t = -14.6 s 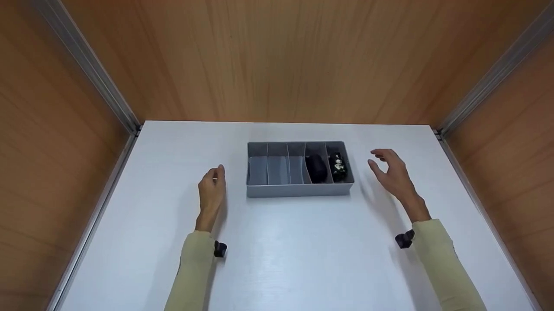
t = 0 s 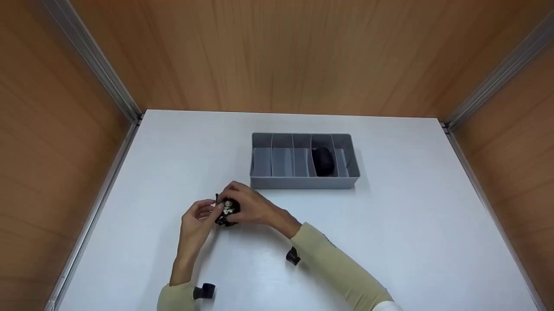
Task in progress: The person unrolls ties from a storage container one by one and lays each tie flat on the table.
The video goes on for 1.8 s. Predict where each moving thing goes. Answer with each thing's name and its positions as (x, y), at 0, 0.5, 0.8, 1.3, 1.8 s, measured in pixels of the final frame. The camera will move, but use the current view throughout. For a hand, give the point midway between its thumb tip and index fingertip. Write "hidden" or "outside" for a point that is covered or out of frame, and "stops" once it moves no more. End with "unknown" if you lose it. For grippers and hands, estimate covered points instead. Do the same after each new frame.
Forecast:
black floral tie: (227, 212) (222, 218) (218, 219) (210, 218) (202, 219)
left hand: (215, 204) (212, 210) (209, 211) (199, 212) (191, 215)
right hand: (218, 210) (212, 217) (208, 217) (201, 216) (194, 219)

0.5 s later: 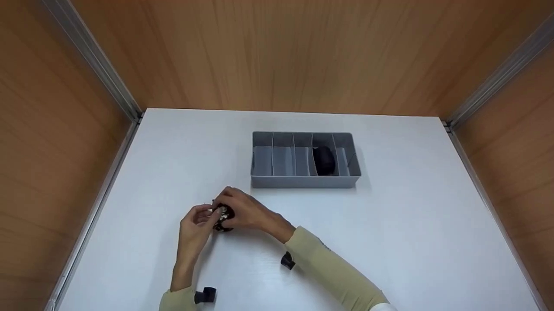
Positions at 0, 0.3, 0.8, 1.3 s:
black floral tie: (222, 217) (219, 218) (210, 217) (203, 218)
left hand: (213, 209) (209, 210) (200, 211) (192, 214)
right hand: (213, 216) (209, 216) (202, 215) (194, 218)

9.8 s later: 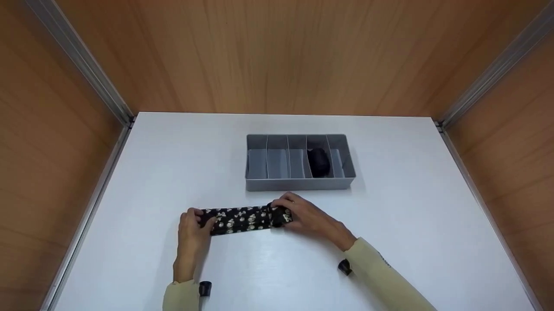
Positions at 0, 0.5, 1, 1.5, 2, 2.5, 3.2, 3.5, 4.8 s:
black floral tie: (246, 219) (247, 219) (250, 219) (253, 219) (255, 219) (257, 219) (263, 218) (265, 217) (271, 218)
right hand: (272, 217) (279, 216) (283, 217) (289, 216) (294, 218) (299, 217) (310, 217) (313, 217) (330, 216)

